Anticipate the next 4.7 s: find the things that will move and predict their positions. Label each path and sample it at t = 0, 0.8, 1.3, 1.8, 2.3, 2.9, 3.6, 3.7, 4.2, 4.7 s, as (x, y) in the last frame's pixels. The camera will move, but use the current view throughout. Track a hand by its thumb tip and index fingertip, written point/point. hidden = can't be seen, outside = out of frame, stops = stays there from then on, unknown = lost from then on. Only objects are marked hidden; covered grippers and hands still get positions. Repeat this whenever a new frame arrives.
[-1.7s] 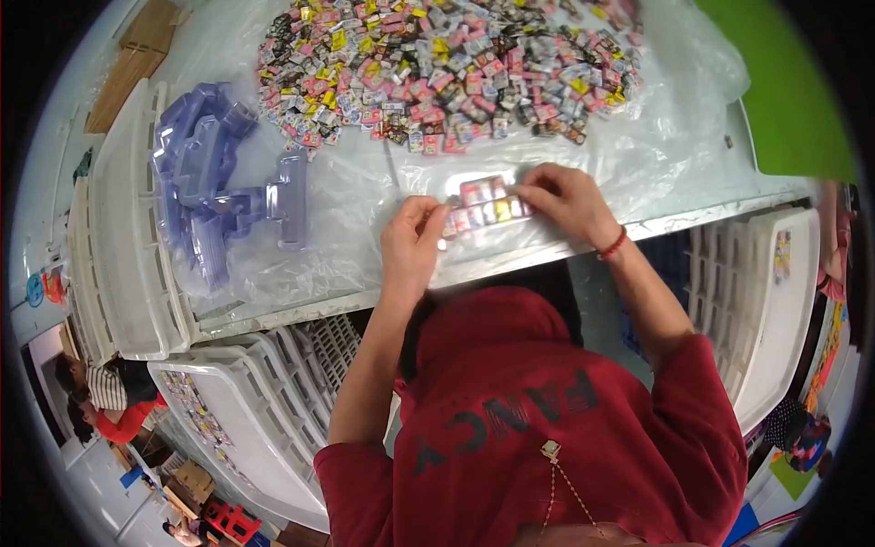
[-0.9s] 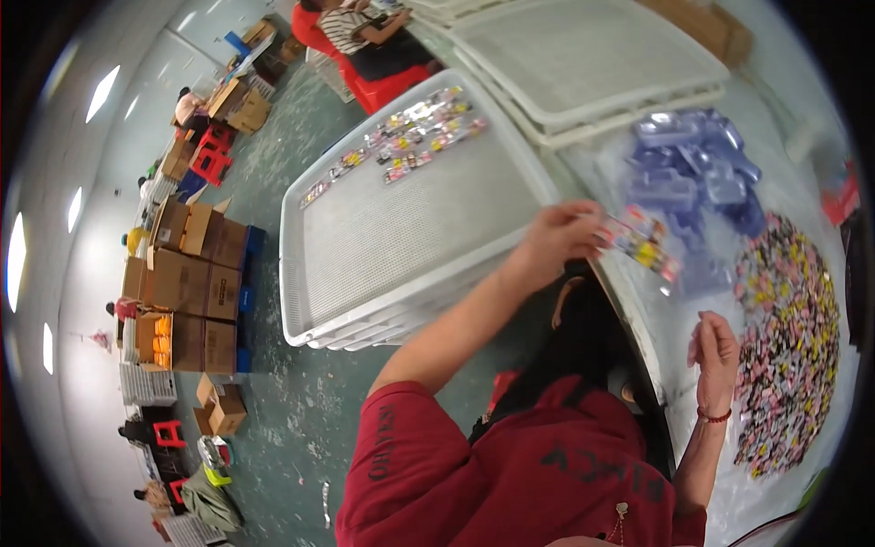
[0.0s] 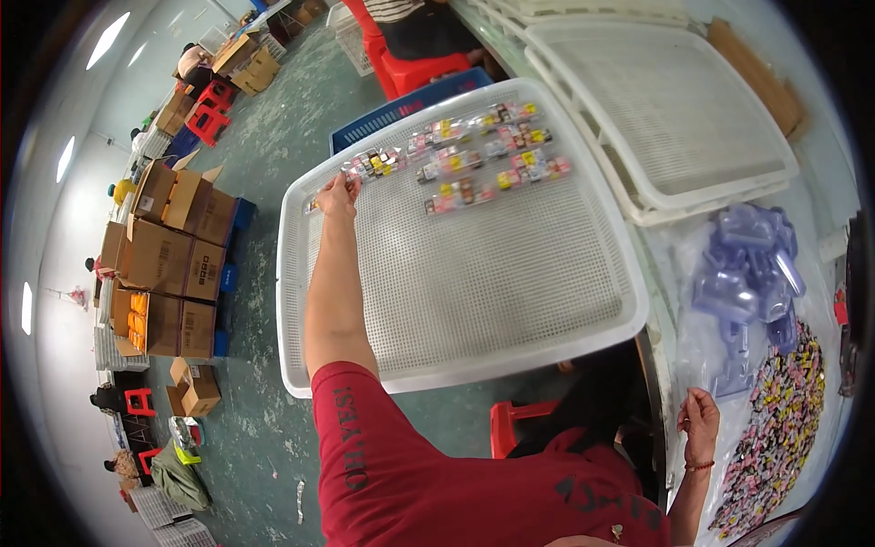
clear blister pack of colorful erasers: (372, 164) (376, 164) (388, 157) (388, 157) (388, 157) (388, 157) (388, 157) hidden hidden hidden
clear plastic blister tray: hidden hidden hidden (744, 394) (737, 376) (727, 365) (740, 373) (755, 400) (702, 500) (696, 490)
left hand: (340, 170)/(343, 173) (347, 175)/(341, 172) (349, 161)/(343, 155) (730, 345)/(739, 339) (715, 389)/(716, 377) (710, 376)/(709, 371) (741, 362)/(739, 360) (760, 390)/(761, 385) (684, 494)/(690, 496) (717, 472)/(723, 465)
right hand: (690, 396)/(688, 392) (685, 390)/(681, 385) (676, 407)/(673, 403) (664, 460)/(660, 451) (677, 473)/(675, 464) (683, 464)/(681, 456) (724, 378)/(729, 372) (726, 396)/(731, 387) (704, 509)/(708, 502) (721, 482)/(723, 486)

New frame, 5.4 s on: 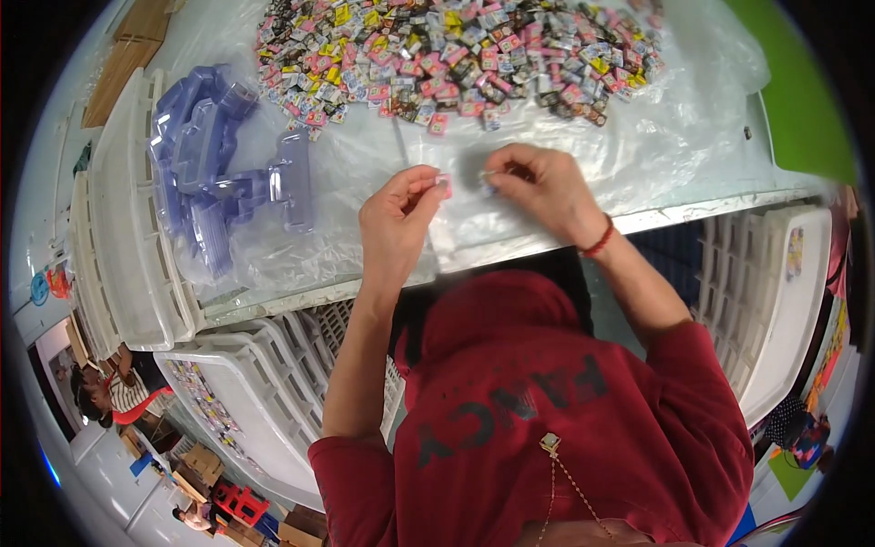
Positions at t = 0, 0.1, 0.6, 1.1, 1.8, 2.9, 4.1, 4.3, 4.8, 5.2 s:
small pink eraser: (443, 185) (457, 183) (462, 187) (473, 184) (456, 187) stops
small gray eraser: (487, 178) (474, 177) (480, 184) (484, 183) (472, 187) hidden hidden hidden hidden (469, 185)
small dark eraser: hidden hidden hidden hidden hidden (392, 132) (496, 189) (498, 184) (489, 184) (483, 183)
left hand: (440, 188)/(436, 172) (454, 189)/(451, 179) (463, 195)/(456, 178) (460, 199)/(466, 185) (440, 213)/(452, 196) (397, 144)/(396, 125) (498, 198)/(490, 182) (491, 196)/(485, 177) (477, 190)/(475, 180) (401, 151)/(393, 135)
right hand: (493, 179)/(490, 168) (482, 181)/(481, 166) (489, 180)/(485, 168) (488, 191)/(483, 169) (477, 194)/(475, 175) (444, 130)/(438, 115) (523, 189)/(519, 169) (514, 190)/(513, 170) (503, 198)/(499, 176) (441, 120)/(433, 108)

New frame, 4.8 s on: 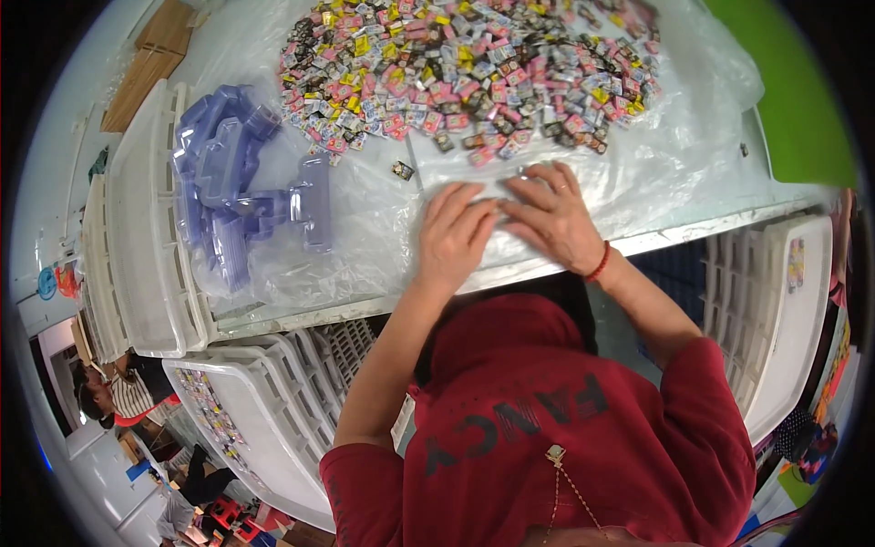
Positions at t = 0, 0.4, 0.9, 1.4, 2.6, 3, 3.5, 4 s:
left hand: (488, 216)/(486, 207) (416, 178)/(409, 162) (460, 164)/(462, 145) (436, 125)/(431, 105) outside (400, 63)/(396, 39) (450, 124)/(472, 122) (484, 143)/(493, 140)
right hand: (512, 223)/(508, 202) (454, 149)/(447, 137) (528, 118)/(522, 102) (569, 45)/(574, 27) outside (445, 35)/(427, 24) (499, 152)/(485, 128) (491, 170)/(501, 139)

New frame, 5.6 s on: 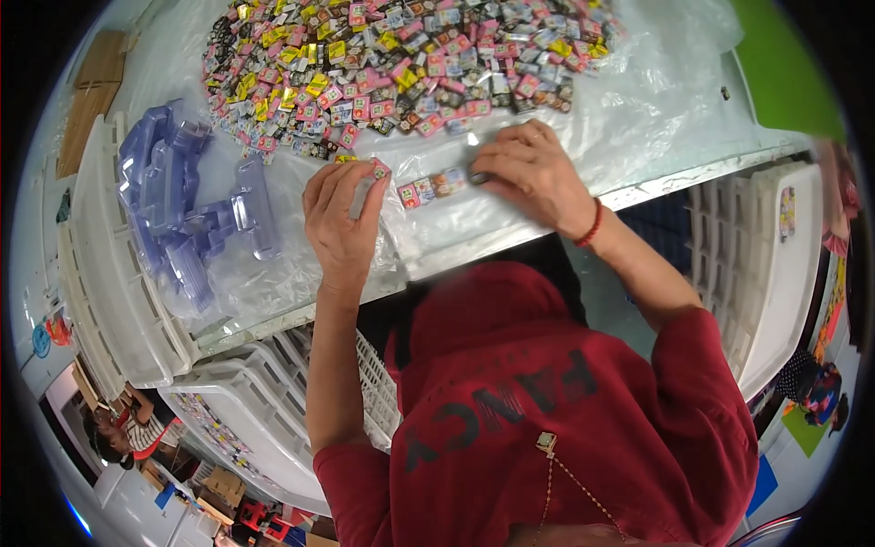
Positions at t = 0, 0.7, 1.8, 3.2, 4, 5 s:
left hand: (379, 182)/(369, 167) (472, 192)/(463, 173) (472, 205)/(464, 148) (471, 203)/(446, 156) (473, 208)/(457, 156) (353, 174)/(347, 158)
right hand: (490, 186)/(479, 166) (489, 174)/(479, 155) (481, 178)/(487, 173) (496, 179)/(488, 159) (495, 194)/(493, 164) (357, 135)/(347, 130)

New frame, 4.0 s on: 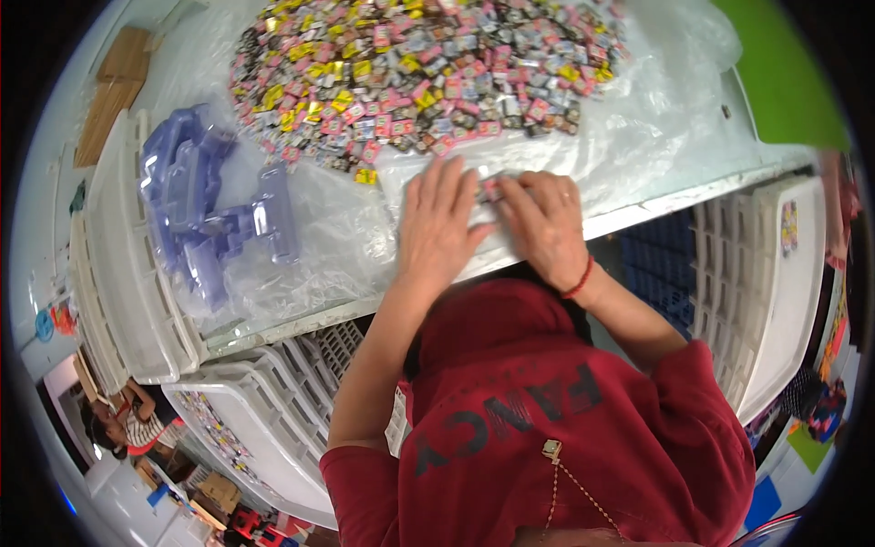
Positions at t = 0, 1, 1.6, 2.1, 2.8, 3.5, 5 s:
small yellow eraser: (365, 176) (357, 174) (448, 185) (455, 197) (451, 196) hidden (451, 190)
small pink eraser: hidden hidden (494, 144) (485, 176) (478, 188) hidden hidden
left hand: (486, 224)/(473, 174) (372, 187)/(368, 171) (450, 199)/(440, 186) (473, 214)/(455, 178) (476, 223)/(451, 174) (472, 228)/(451, 181) (473, 232)/(449, 175)
right hand: (507, 211)/(506, 183) (379, 150)/(369, 144) (505, 151)/(506, 135) (499, 201)/(489, 169) (485, 202)/(480, 181) (500, 153)/(493, 136) (466, 182)/(470, 177)

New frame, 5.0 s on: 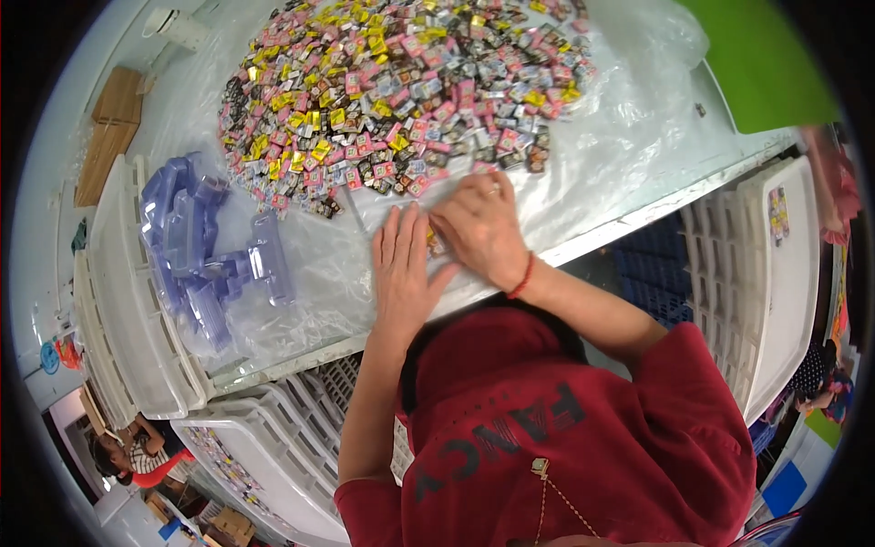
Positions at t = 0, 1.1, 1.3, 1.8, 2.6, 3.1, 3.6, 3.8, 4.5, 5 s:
small black eraser: hidden hidden hidden hidden hidden (539, 153) (509, 159) (463, 193) (455, 212) (454, 212)
left hand: (457, 264)/(428, 211) (454, 259)/(442, 222) (453, 260)/(440, 225) (453, 258)/(408, 208) (455, 261)/(418, 214) (450, 260)/(417, 216) (458, 263)/(420, 215) (469, 258)/(435, 209) (465, 256)/(439, 207) (466, 273)/(438, 215)
right hand: (445, 216)/(447, 211) (556, 107)/(557, 102) (547, 100)/(547, 93) (545, 112)/(541, 86) (520, 182)/(519, 170) (537, 184)/(535, 170) (516, 173)/(504, 154) (473, 203)/(465, 179) (461, 211)/(462, 208) (472, 294)/(459, 228)

